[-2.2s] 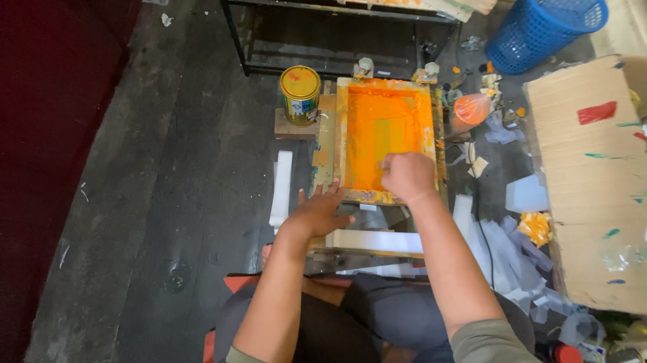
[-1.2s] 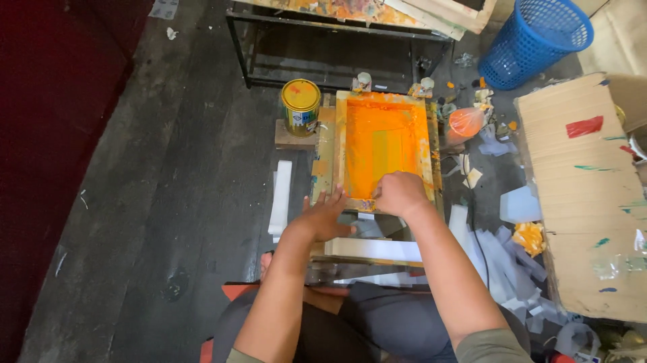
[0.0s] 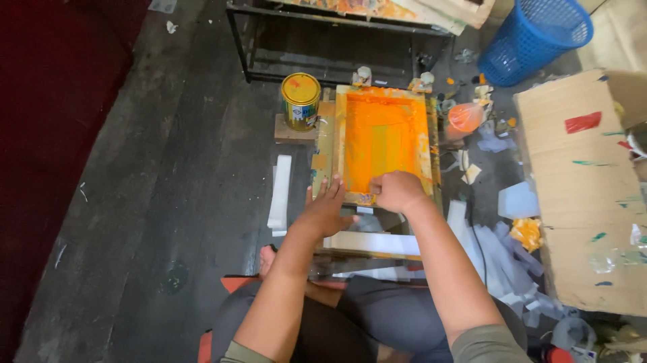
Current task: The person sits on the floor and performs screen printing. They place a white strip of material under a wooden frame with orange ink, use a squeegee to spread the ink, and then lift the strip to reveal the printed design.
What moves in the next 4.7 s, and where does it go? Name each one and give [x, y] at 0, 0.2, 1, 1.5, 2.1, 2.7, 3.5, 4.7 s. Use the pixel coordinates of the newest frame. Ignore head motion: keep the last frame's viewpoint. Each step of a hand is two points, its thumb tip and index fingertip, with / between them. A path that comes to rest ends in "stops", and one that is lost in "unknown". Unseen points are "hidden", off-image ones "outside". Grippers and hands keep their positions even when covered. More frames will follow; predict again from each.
wooden squeegee: [379, 188] [380, 187] [377, 170] [380, 175] [380, 165] [383, 166] [381, 196] [408, 201]
left hand: [357, 219]/[342, 184] [356, 227]/[342, 194] [357, 208]/[344, 178] [355, 220]/[342, 188] [362, 200]/[346, 173] [356, 212]/[342, 185] [356, 218]/[343, 192] [351, 214]/[340, 188]
right hand: [383, 200]/[373, 181] [382, 194]/[374, 188] [381, 184]/[370, 161] [383, 181]/[373, 178] [381, 180]/[373, 157] [387, 177]/[377, 162] [387, 203]/[377, 192] [416, 210]/[404, 186]

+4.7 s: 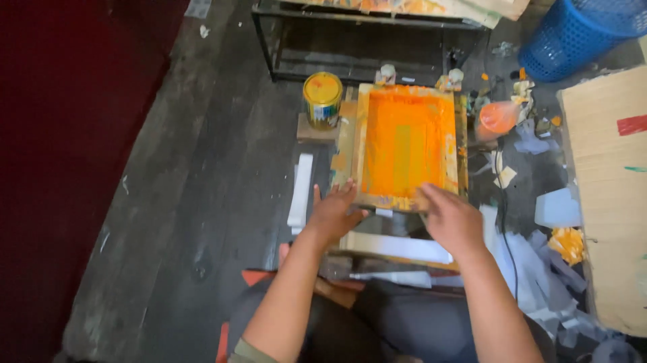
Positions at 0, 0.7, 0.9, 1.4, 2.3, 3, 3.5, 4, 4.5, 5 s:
wooden squeegee: [425, 201] [434, 198] [434, 196] [444, 188] [458, 167] [445, 188] [443, 195] stops
wooden screen frame with orange ink: [406, 147] [406, 147] [409, 145] [406, 142] [413, 133] [407, 144] stops
translucent white strip: hidden hidden [392, 211] [392, 211] [394, 196] [403, 239] [433, 288] [462, 289] [440, 233] [434, 223]
left hand: [365, 212]/[356, 185] [359, 206]/[355, 188] [361, 206]/[355, 186] [347, 204]/[339, 185] [386, 219]/[383, 212] [355, 255]/[361, 248] [350, 278]/[353, 266] [382, 269]/[385, 268] [372, 226]/[371, 229] [387, 228]/[382, 233]
right hand: [434, 211]/[422, 185] [426, 221]/[424, 183] [422, 219]/[425, 180] [427, 204]/[435, 182] [437, 191]/[461, 169] [429, 211]/[441, 184] [397, 246]/[404, 205] [417, 277]/[395, 235] [409, 240]/[400, 214] [396, 223]/[381, 216]

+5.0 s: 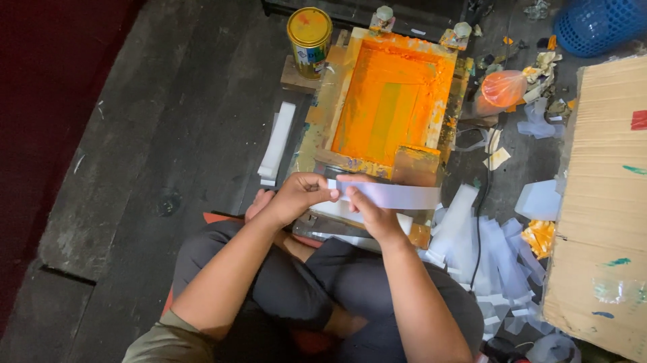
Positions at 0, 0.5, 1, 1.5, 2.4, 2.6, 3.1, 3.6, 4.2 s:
translucent white strip: [384, 195] [352, 172] [339, 167] [314, 172] [300, 184] [318, 175] [312, 169] [330, 173] [353, 161]
left hand: [340, 193]/[334, 197] [298, 159]/[297, 165] [280, 150]/[281, 159] [318, 166]/[323, 158] [334, 187]/[317, 185] [334, 172]/[325, 173] [317, 170]/[326, 174] [324, 174]/[332, 177] [303, 159]/[307, 158]
right hand: [350, 189]/[340, 179] [387, 177]/[380, 164] [390, 175]/[378, 159] [367, 181]/[358, 168] [351, 189]/[346, 174] [374, 179]/[369, 164] [366, 177]/[373, 159] [380, 173]/[382, 168] [406, 169]/[405, 162]

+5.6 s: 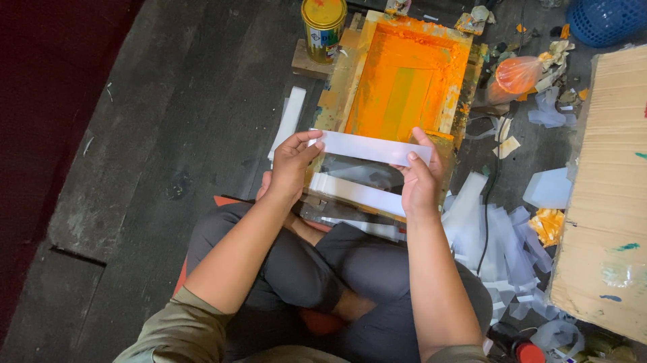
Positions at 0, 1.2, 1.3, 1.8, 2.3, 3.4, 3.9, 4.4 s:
translucent white strip: [370, 149] [415, 176] [414, 174] [394, 167] [355, 153] [333, 148] [296, 168] [287, 177]
left hand: [323, 143]/[321, 131] [354, 186]/[365, 165] [353, 183]/[363, 164] [342, 159]/[344, 155] [299, 130]/[301, 142] [263, 139]/[315, 110] [348, 182]/[361, 150] [355, 181]/[362, 178]
right hand: [411, 153]/[419, 130] [368, 172]/[363, 154] [369, 172]/[364, 156] [381, 164]/[375, 150] [391, 163]/[386, 147] [390, 161]/[386, 147] [354, 177]/[349, 164] [350, 183]/[341, 169]

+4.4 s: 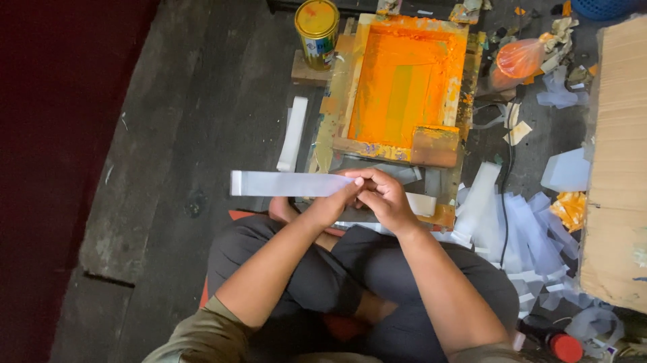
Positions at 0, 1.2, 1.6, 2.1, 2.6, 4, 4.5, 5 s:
translucent white strip: [295, 185] [385, 159] [383, 156] [383, 149] [385, 148] stops
left hand: [363, 182]/[370, 179] [340, 150]/[349, 157] [338, 152]/[339, 150] [330, 153]/[331, 143] stops
right hand: [357, 185]/[347, 171] [440, 165]/[437, 144] [437, 158]/[436, 148] [439, 153]/[439, 146] [440, 154]/[442, 147] [443, 147]/[448, 146] stops

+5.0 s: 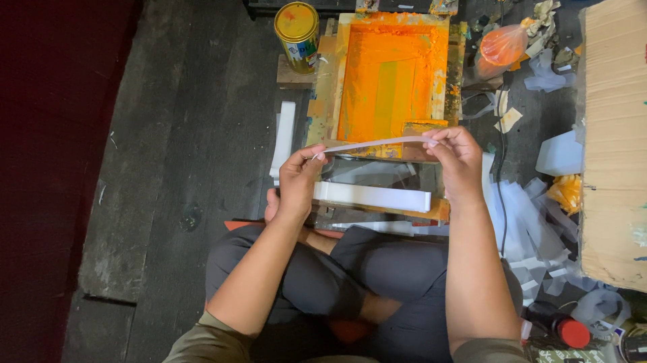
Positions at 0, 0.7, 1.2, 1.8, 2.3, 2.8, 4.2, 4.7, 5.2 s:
translucent white strip: [374, 143] [375, 146] [367, 146] [318, 154] [260, 115] [269, 112] [276, 138] [276, 137] [278, 133]
left hand: [321, 155]/[322, 147] [319, 154]/[320, 147] [318, 152]/[320, 148] [265, 157]/[256, 139] [243, 145]/[236, 143] [266, 153]/[269, 149] [278, 176]/[274, 142] [276, 179]/[277, 141] [276, 179]/[282, 141]
right hand: [431, 141]/[435, 140] [431, 143]/[434, 140] [421, 147]/[425, 127] [379, 165]/[390, 143] [284, 86]/[277, 76] [276, 70]/[266, 71] [262, 120]/[271, 102] [260, 117]/[271, 102] [273, 112]/[276, 98]

